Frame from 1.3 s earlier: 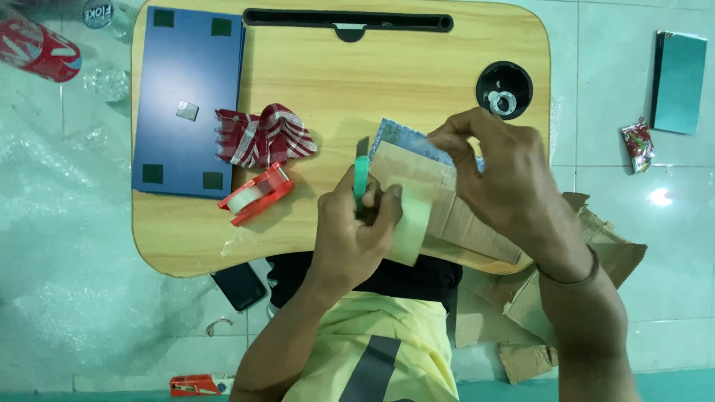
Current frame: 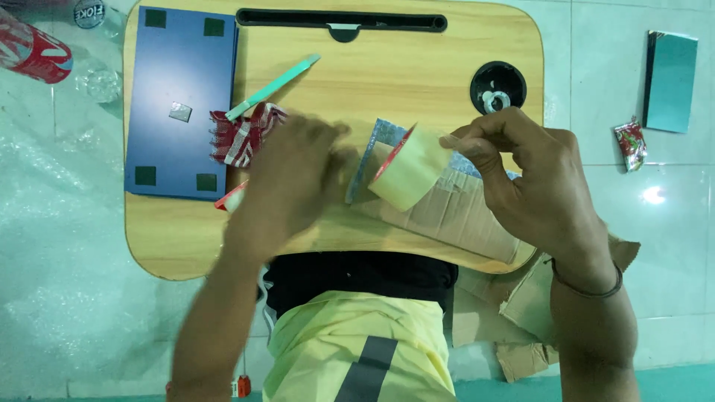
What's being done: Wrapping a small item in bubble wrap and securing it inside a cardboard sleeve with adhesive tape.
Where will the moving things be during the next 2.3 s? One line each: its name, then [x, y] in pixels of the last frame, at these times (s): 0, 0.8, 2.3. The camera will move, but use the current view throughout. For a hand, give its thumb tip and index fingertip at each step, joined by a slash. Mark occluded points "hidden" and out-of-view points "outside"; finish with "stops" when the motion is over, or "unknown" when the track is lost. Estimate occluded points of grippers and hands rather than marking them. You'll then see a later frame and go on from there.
roll of clear packing tape: [410, 169] [459, 189] [374, 338]
cardboard sleeve with bubble-wrapped item: [441, 199] [439, 212] [434, 255]
left hand: [347, 157]/[344, 129] [392, 231]/[374, 173] [383, 263]/[377, 249]
right hand: [461, 146]/[466, 145] [546, 166]/[565, 157] [467, 358]/[477, 360]

